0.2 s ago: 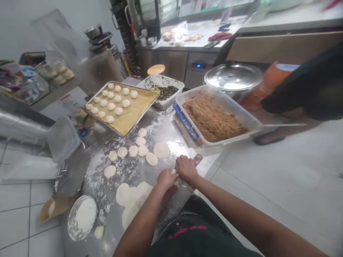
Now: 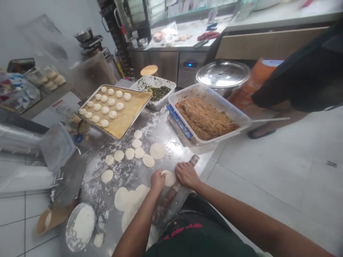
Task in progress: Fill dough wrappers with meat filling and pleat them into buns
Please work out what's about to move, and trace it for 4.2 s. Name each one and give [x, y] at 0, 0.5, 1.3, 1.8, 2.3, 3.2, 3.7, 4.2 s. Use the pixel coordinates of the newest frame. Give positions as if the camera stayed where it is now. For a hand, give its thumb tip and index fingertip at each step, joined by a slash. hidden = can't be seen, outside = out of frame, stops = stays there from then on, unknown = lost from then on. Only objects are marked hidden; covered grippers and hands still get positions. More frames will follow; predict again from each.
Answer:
dark wooden rolling pin: [176, 186] [174, 181] [169, 183] [175, 197] [173, 194] [176, 180] [173, 176] [176, 187]
round dough wrapper: [168, 178] [166, 180] [161, 182] [157, 190] [149, 188] [135, 186] stops
round dough wrapper: [148, 161] [148, 161] [148, 161] [148, 161] [148, 161] [168, 182] [162, 178] [165, 184]
left hand: [166, 175]/[166, 174] [163, 182]/[163, 180] [161, 184]/[162, 186] [157, 185]/[157, 185] unknown
right hand: [175, 168]/[176, 169] [171, 171]/[172, 171] [168, 174]/[170, 175] [167, 177]/[170, 178] [174, 181]/[176, 183] [170, 165]/[173, 166] [169, 169]/[171, 169] [170, 175]/[172, 176]

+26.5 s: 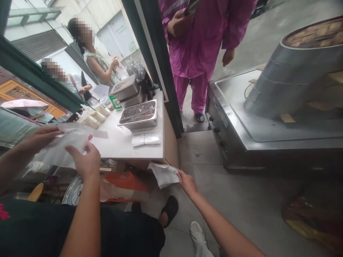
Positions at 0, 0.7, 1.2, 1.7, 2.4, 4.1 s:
thin clear plastic bag: [166, 175] [172, 197] outside outside outside outside
right hand: [179, 174]/[176, 171] [186, 212]/[190, 220] outside outside outside unknown

